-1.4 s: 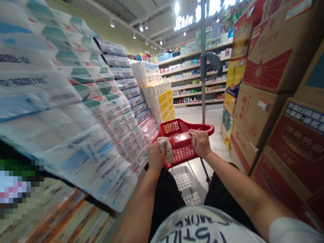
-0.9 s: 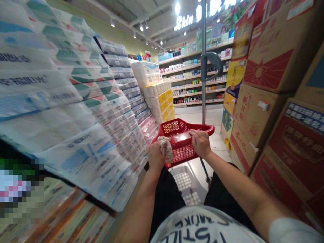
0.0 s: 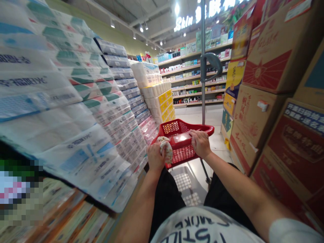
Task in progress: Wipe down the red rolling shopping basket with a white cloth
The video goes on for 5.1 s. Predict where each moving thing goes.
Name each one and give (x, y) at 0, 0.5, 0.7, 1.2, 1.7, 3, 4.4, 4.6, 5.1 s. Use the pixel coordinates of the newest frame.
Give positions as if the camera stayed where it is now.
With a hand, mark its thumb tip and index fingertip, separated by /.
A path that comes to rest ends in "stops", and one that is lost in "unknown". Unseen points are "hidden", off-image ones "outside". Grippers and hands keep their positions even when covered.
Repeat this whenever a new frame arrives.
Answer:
left hand: (165, 147)/(163, 145) (164, 147)/(163, 144) (164, 147)/(163, 144) (164, 147)/(163, 145) (164, 147)/(162, 144) (164, 147)/(162, 145) (163, 145)/(163, 143) (163, 145)/(162, 145) (165, 139)/(163, 138)

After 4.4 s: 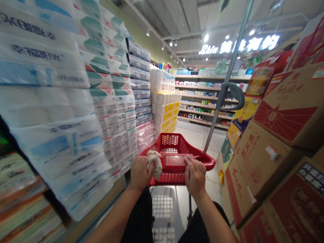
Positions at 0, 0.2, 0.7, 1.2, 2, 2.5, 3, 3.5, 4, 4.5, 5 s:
white cloth: (155, 163) (155, 166) (157, 160) (162, 158) (163, 164) (163, 161) (164, 162) (166, 166) (168, 160) (173, 164) (172, 166)
left hand: (153, 162)/(154, 159) (154, 161)/(153, 160) (157, 155)/(156, 152) (161, 159)/(160, 154) (160, 159)/(158, 157) (161, 159)/(160, 156) (164, 160)/(163, 156) (164, 158)/(162, 157) (166, 159)/(166, 153) (177, 160)/(178, 149) (168, 166)/(164, 152)
right hand: (188, 167)/(185, 158) (189, 167)/(185, 159) (185, 160)/(183, 154) (185, 163)/(182, 156) (184, 164)/(181, 156) (185, 164)/(182, 156) (186, 164)/(183, 157) (186, 164)/(183, 157) (185, 165)/(183, 157) (174, 171)/(175, 156) (178, 170)/(174, 164)

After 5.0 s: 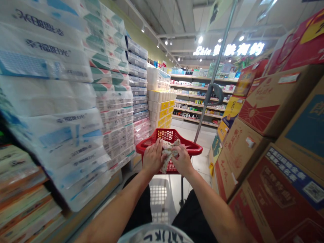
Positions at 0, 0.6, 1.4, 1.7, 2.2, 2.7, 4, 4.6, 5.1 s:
white cloth: (170, 153) (179, 151) (175, 153) (174, 153) (174, 153) (176, 154) (178, 155) (175, 154) (174, 152)
right hand: (174, 156)/(171, 151) (186, 148)/(184, 143) (178, 149)/(177, 143) (179, 153)/(176, 144) (179, 154)/(176, 144) (179, 157)/(176, 146) (179, 158)/(177, 148) (180, 153)/(177, 148) (176, 154)/(173, 144)

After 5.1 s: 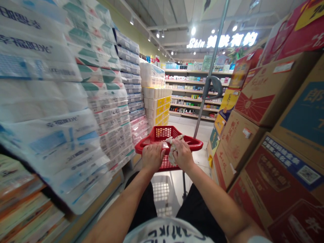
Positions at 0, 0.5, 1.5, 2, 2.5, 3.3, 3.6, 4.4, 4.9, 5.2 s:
white cloth: (174, 148) (180, 136) (169, 145) (168, 144) (168, 143) (165, 142) (167, 143) (167, 138) (164, 133) (163, 132)
red rolling shopping basket: (168, 147) (168, 147) (166, 147) (167, 148) (166, 148) (166, 147) (166, 147) (165, 144) (162, 139) (161, 137)
left hand: (164, 150)/(162, 143) (164, 150)/(162, 143) (163, 150)/(161, 143) (164, 150)/(161, 142) (163, 150)/(161, 143) (162, 150)/(160, 143) (163, 150)/(161, 143) (162, 146)/(161, 139) (158, 139)/(157, 134) (157, 138)/(156, 133)
right hand: (176, 150)/(173, 140) (183, 139)/(178, 131) (170, 151)/(166, 144) (171, 148)/(168, 143) (171, 148)/(170, 142) (169, 146)/(168, 141) (171, 151)/(169, 145) (171, 142)/(170, 138) (166, 133)/(168, 134) (166, 133)/(166, 133)

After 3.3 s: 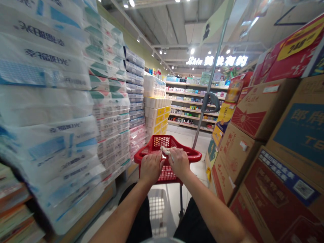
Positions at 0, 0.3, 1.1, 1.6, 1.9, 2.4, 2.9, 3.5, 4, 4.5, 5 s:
white cloth: (166, 152) (167, 154) (167, 148) (164, 142) (163, 142) (164, 143) (165, 143) (176, 149) (173, 150) (172, 152) (162, 153)
red rolling shopping basket: (166, 157) (166, 158) (165, 154) (163, 149) (162, 147) (161, 147) (166, 150) (166, 149) (165, 149) (163, 151) (167, 152)
left hand: (163, 160)/(161, 153) (163, 160)/(162, 153) (163, 156)/(161, 149) (158, 149)/(157, 143) (158, 147)/(156, 142) (156, 148)/(155, 142) (160, 149)/(159, 144) (176, 151)/(178, 143) (173, 151)/(172, 148) (171, 155)/(174, 149) (161, 153)/(163, 147)
right hand: (170, 156)/(168, 151) (172, 161)/(169, 155) (171, 152)/(171, 148) (166, 143)/(168, 144) (167, 143)/(166, 143) (167, 146)/(166, 143) (167, 146)/(167, 145) (173, 151)/(171, 145) (177, 152)/(175, 148) (177, 150)/(177, 146) (179, 154)/(179, 157)

